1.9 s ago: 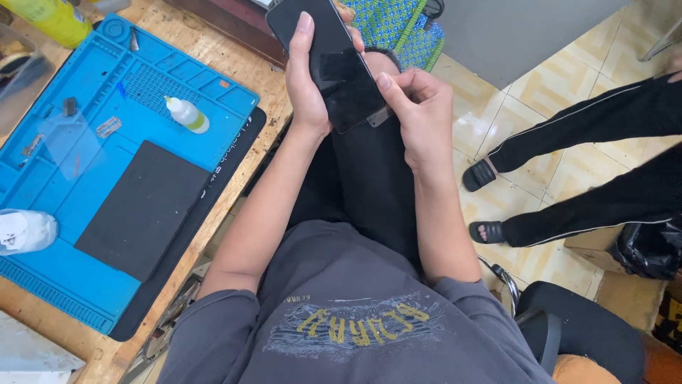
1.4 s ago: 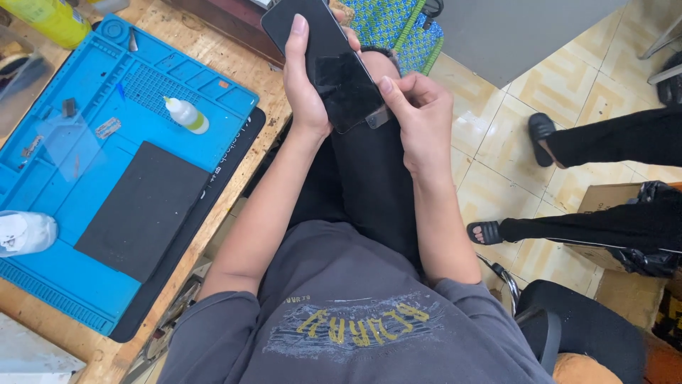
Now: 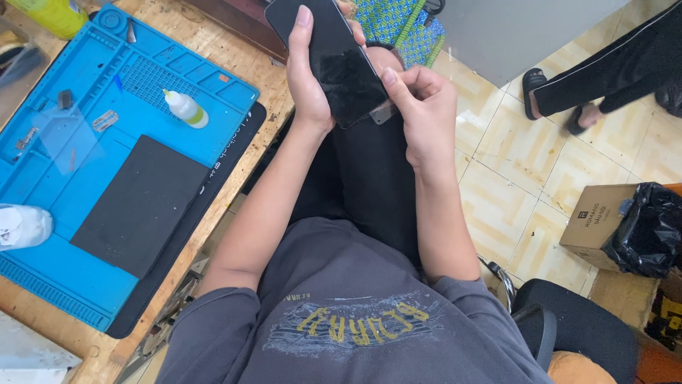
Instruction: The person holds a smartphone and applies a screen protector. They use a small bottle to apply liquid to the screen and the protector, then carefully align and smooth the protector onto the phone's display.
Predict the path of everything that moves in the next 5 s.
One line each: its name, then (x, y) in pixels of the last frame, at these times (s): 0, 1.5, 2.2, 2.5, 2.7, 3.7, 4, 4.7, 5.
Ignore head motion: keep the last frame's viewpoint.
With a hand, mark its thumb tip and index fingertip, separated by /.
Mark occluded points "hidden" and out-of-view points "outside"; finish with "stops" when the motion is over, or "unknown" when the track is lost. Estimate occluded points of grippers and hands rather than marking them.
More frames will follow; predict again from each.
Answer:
black smartphone: (327, 55) (325, 65) (334, 70) (332, 67) (332, 65) (322, 61) (314, 57) (370, 63) (357, 68)
small dropper bottle: (186, 109) (394, 153) (447, 113) (446, 109) (449, 110) (166, 145) (173, 126) (205, 128) (205, 128)
clear plastic film: (410, 64) (414, 29) (430, 43) (429, 40) (425, 46) (395, 60) (405, 37) (469, 51) (462, 59)
left hand: (304, 17)/(346, 15) (266, 42)/(314, 11) (274, 54)/(329, 19) (274, 51)/(329, 18) (274, 49)/(326, 17) (270, 36)/(314, 15) (259, 34)/(306, 10) (324, 38)/(376, 10) (312, 43)/(361, 18)
right hand: (384, 70)/(386, 91) (383, 169)/(372, 119) (426, 120)/(445, 86) (425, 117)/(444, 86) (426, 119)/(447, 85) (166, 158)/(158, 128) (197, 133)/(179, 112) (441, 79)/(429, 82) (423, 84)/(419, 89)

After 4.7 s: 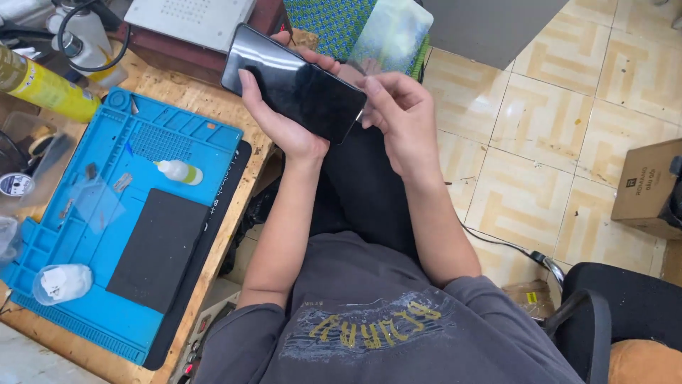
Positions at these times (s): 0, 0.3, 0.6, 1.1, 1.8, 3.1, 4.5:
black smartphone: (295, 84) (288, 91) (283, 92) (280, 91) (280, 89) (276, 88) (285, 87)
clear plastic film: (388, 51) (385, 59) (378, 63) (374, 67) (368, 72) (362, 72) (374, 76)
left hand: (245, 74)/(286, 39) (240, 80)/(280, 48) (236, 82)/(276, 50) (231, 80)/(275, 53) (230, 72)/(284, 47) (222, 62)/(282, 44) (233, 58)/(289, 43)
right hand: (369, 82)/(362, 87) (354, 90)/(354, 96) (348, 88)/(352, 102) (344, 93)/(347, 102) (345, 102)/(348, 110) (333, 100)/(338, 106) (334, 90)/(336, 88)

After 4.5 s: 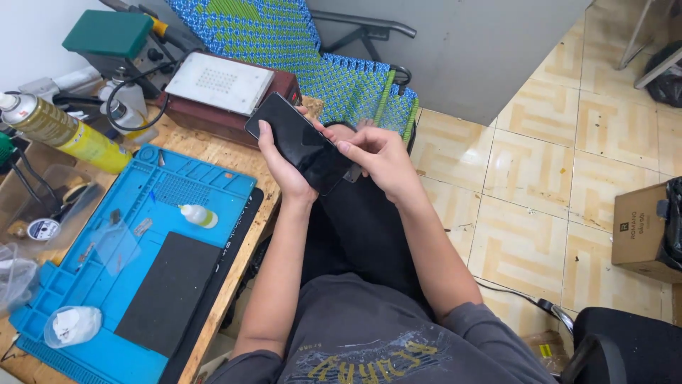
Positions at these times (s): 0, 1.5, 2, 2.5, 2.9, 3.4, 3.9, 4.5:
black smartphone: (300, 143) (292, 143) (293, 147) (291, 149) stops
clear plastic film: (373, 133) (366, 127) (359, 135) (359, 139) stops
left hand: (261, 121)/(305, 109) (238, 138)/(296, 111) (247, 135)/(306, 124) (245, 138)/(302, 124) (245, 137)/(302, 132) stops
right hand: (340, 144)/(342, 143) (343, 144)/(342, 155) (332, 144)/(336, 149) (334, 150)/(340, 154) (335, 151)/(337, 147) (339, 154)/(344, 158) (336, 155)/(338, 154) (338, 156)/(342, 159)

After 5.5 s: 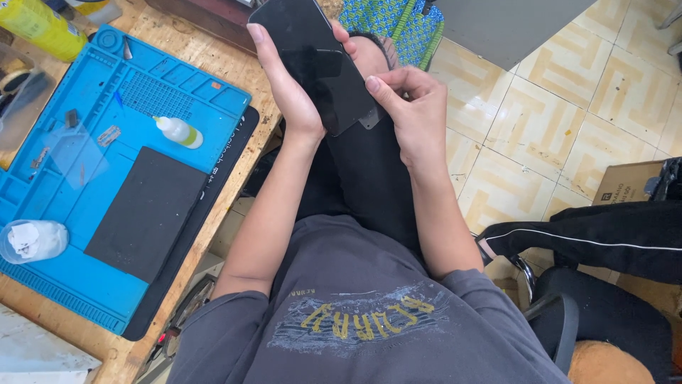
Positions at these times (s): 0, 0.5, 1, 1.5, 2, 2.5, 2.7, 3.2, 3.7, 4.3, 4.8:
clear plastic film: (407, 69) (423, 84) (406, 64) (407, 67) (407, 73) (404, 72) (405, 74) (404, 73) (405, 67) (402, 63) (399, 65)

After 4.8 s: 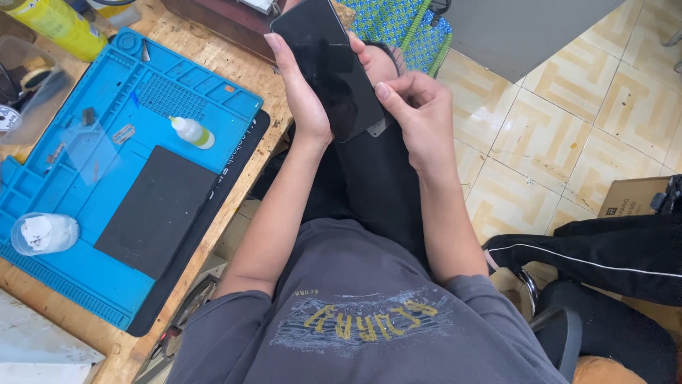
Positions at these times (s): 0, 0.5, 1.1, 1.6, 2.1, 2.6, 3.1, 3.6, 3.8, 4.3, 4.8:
clear plastic film: (411, 75) (410, 74) (411, 79) (411, 83) (411, 82) (409, 70) (413, 74) (421, 88) (424, 85) (433, 71) (420, 79)
left hand: (272, 40)/(356, 47) (257, 49)/(349, 45) (262, 45)/(347, 45) (263, 48)/(346, 41) (261, 40)/(348, 47) (262, 43)/(352, 46) (262, 44)/(347, 40) (258, 52)/(344, 42) (258, 53)/(337, 40) (254, 65)/(279, 12) (250, 63)/(276, 14)
right hand: (378, 85)/(379, 92) (376, 86)/(376, 91) (382, 88)/(379, 95) (385, 95)/(384, 101) (380, 84)/(380, 82) (370, 68)/(382, 85) (380, 73)/(383, 88) (383, 87)/(388, 97) (389, 87)/(400, 109) (387, 106)/(375, 124) (374, 109)/(368, 133)

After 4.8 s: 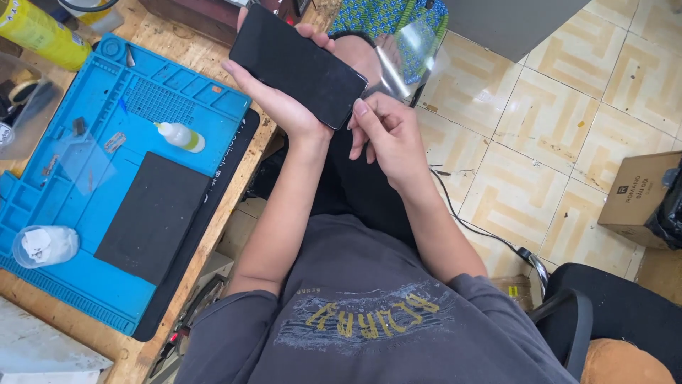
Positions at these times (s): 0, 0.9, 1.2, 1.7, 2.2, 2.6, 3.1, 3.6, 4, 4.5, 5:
clear plastic film: (403, 68) (398, 73) (404, 80) (401, 77) (401, 80) (402, 83) (407, 90) (404, 84) (405, 88) (410, 92) (409, 92)
left hand: (226, 63)/(248, 9) (223, 63)/(272, 11) (226, 63)/(272, 10) (225, 62)/(305, 34) (223, 61)/(301, 35) (223, 62)/(305, 35) (223, 61)/(301, 35) (225, 64)/(303, 34) (228, 62)/(307, 37) (226, 62)/(305, 37) (224, 60)/(302, 32)

